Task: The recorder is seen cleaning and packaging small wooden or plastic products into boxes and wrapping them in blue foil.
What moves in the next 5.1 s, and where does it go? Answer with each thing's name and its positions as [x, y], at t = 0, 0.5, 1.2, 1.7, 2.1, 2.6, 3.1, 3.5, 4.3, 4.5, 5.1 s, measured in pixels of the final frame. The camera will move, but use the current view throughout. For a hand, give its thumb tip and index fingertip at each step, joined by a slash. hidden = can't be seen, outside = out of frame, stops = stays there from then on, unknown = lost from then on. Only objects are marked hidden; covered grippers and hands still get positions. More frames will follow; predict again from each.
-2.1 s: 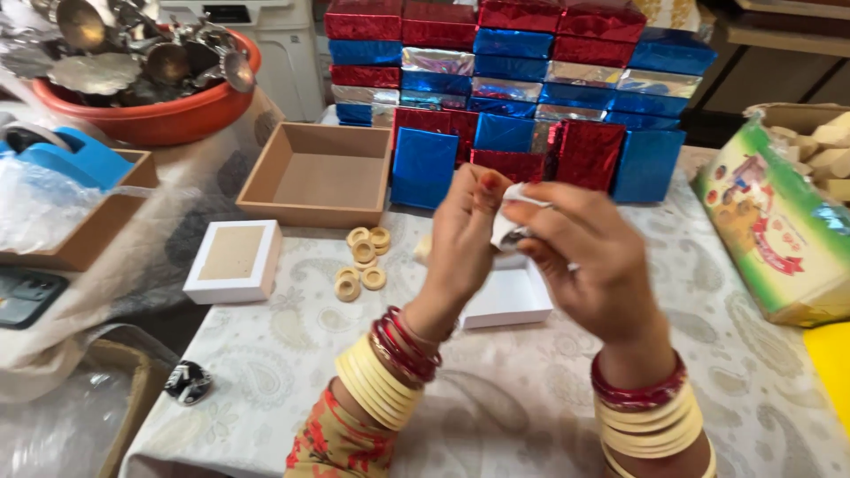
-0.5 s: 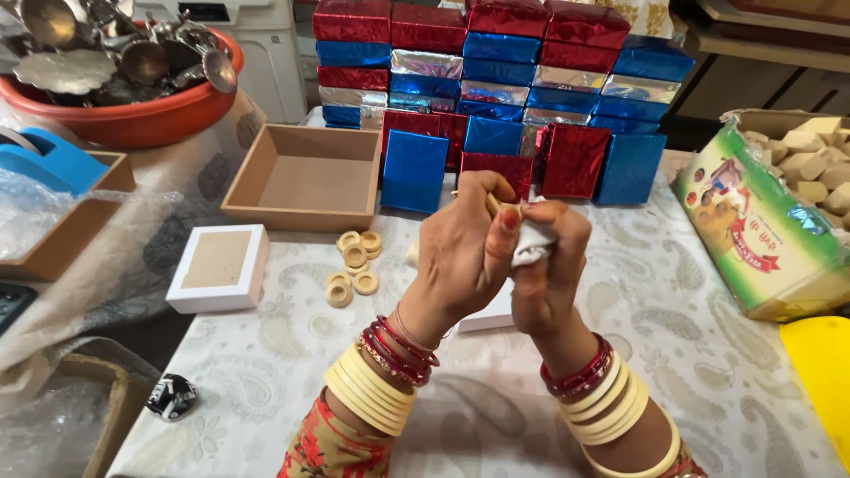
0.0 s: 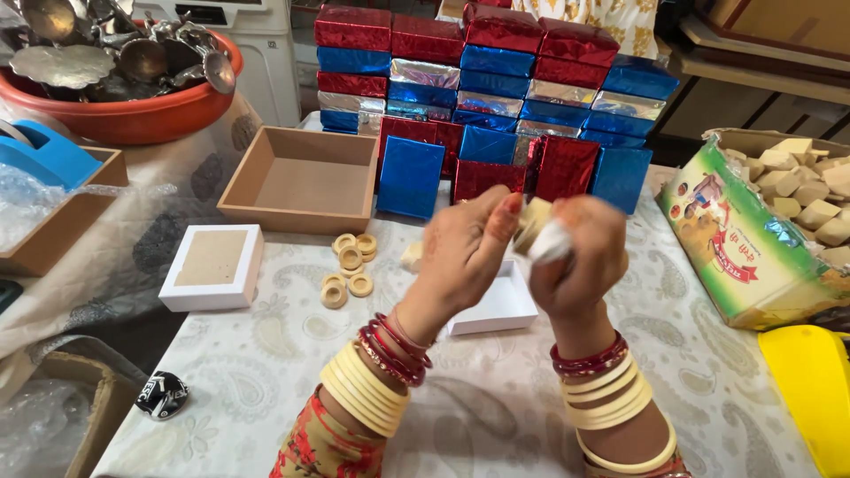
white cleaning cloth: [551, 242] [545, 205] [547, 218] [574, 225] [567, 248] [537, 292] [578, 229] [566, 229] [649, 193] [731, 199] [747, 226]
wooden spinning top: [533, 223] [525, 240] [536, 237] [545, 235] [537, 230] [534, 242] [542, 240] [549, 253] [560, 246] [533, 245] [524, 270]
left hand: [515, 206]/[505, 229] [523, 205]/[503, 219] [526, 206]/[502, 227] [559, 242]/[519, 257] [539, 222]/[514, 242] [527, 209]/[523, 235] [544, 208]/[514, 233] [558, 223]/[533, 236] [550, 221]/[517, 241] [525, 221]/[493, 239] [490, 257]/[480, 270]
right hand: [560, 231]/[564, 206] [563, 206]/[530, 206] [554, 204]/[530, 195] [595, 218]/[545, 224] [583, 261]/[568, 200] [527, 264]/[552, 233] [581, 214]/[554, 210] [583, 202]/[553, 220] [675, 186]/[647, 175] [726, 193]/[698, 193] [823, 202]/[787, 203]

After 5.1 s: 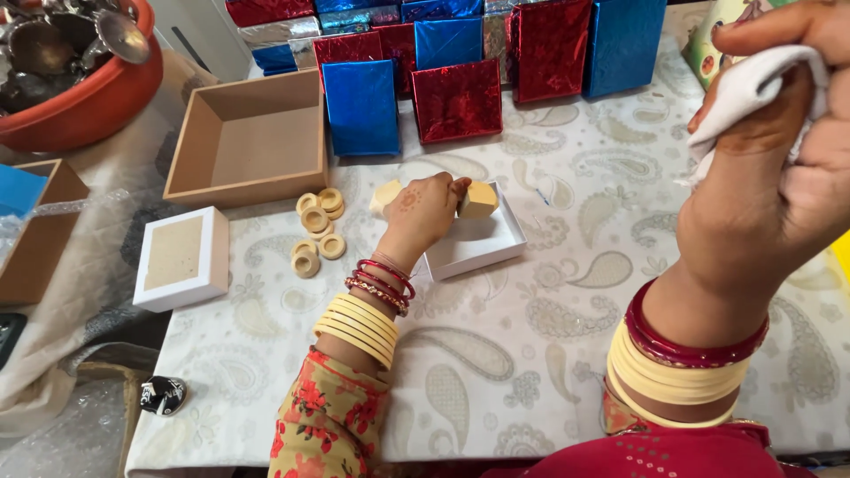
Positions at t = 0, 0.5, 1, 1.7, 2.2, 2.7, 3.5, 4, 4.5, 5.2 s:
white cleaning cloth: [744, 96] [694, 89] [658, 88] [470, 115] [503, 122] [489, 201] [471, 140] [699, 83] [709, 88] [460, 202]
wooden spinning top: [386, 197] [386, 197] [405, 181] [455, 140] [454, 177] [402, 130] [446, 188] [485, 162] [463, 196] [445, 223]
left hand: [458, 180]/[452, 195] [456, 197]/[458, 194] [430, 172]/[419, 158] [441, 128]/[470, 119] [449, 166]/[453, 154] [460, 169]/[407, 75] [503, 212]/[470, 124] [500, 170]/[487, 133] [473, 208]/[455, 177] [425, 178]/[424, 171]
right hand: outside/[806, 48] [721, 72]/[683, 83] [688, 64]/[647, 76] [468, 103]/[479, 90] [521, 141]/[527, 130] [463, 123]/[428, 146] [486, 135]/[483, 116] [761, 20]/[672, 80] [813, 31]/[721, 90] [452, 225]/[479, 200]

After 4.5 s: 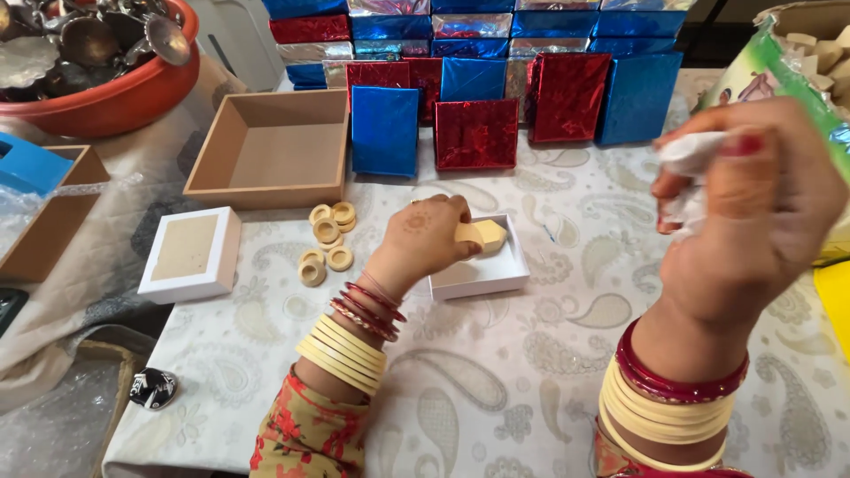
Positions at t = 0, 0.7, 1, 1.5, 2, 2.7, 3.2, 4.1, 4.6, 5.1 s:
white cleaning cloth: [688, 173] [464, 243] [437, 246] [439, 252] [437, 257] [463, 249] [439, 255] [461, 228] [456, 307] [521, 305]
wooden spinning top: [467, 238] [449, 259] hidden hidden hidden [433, 254] stops
left hand: [476, 249]/[462, 218] [434, 216]/[434, 209] [434, 231]/[429, 217] [427, 229]/[429, 221] [427, 228]/[428, 222] [412, 228]/[399, 221] [417, 235]/[428, 229] [335, 201]/[325, 192] [349, 227]/[325, 191] [340, 226]/[350, 212]
right hand: [771, 139]/[700, 174] [455, 264]/[483, 243] [433, 269]/[464, 256] [436, 279]/[465, 263] [439, 289]/[462, 266] [466, 259]/[464, 247] [443, 283]/[438, 246] [430, 238]/[409, 196] [475, 311]/[405, 277] [528, 316]/[484, 267]

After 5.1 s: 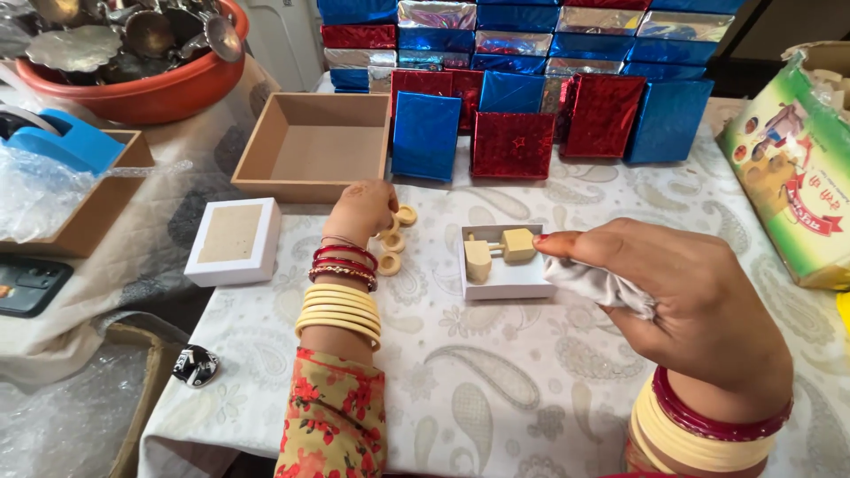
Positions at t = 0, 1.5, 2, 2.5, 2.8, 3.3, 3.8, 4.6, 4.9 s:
white cleaning cloth: [595, 283] [559, 169] [630, 210] [650, 231] [602, 215] [633, 231] [616, 195] [601, 169] [551, 176]
small round wooden cup: hidden hidden hidden [586, 261] [586, 241] [587, 214] [581, 218] [531, 170] [541, 179]
left hand: [383, 221]/[392, 209] [556, 198]/[534, 182] [589, 253]/[586, 222] [541, 264]/[556, 246] [552, 249]/[556, 235] [561, 264]/[577, 253] [573, 235]/[558, 215] [524, 180]/[518, 166] [553, 210]/[547, 142]
right hand: [597, 297]/[565, 245] [582, 157]/[583, 137] [633, 189]/[638, 176] [619, 222]/[640, 181] [619, 193]/[622, 185] [639, 208]/[646, 196] [608, 217]/[616, 165] [595, 168]/[618, 163] [550, 179]/[562, 152]

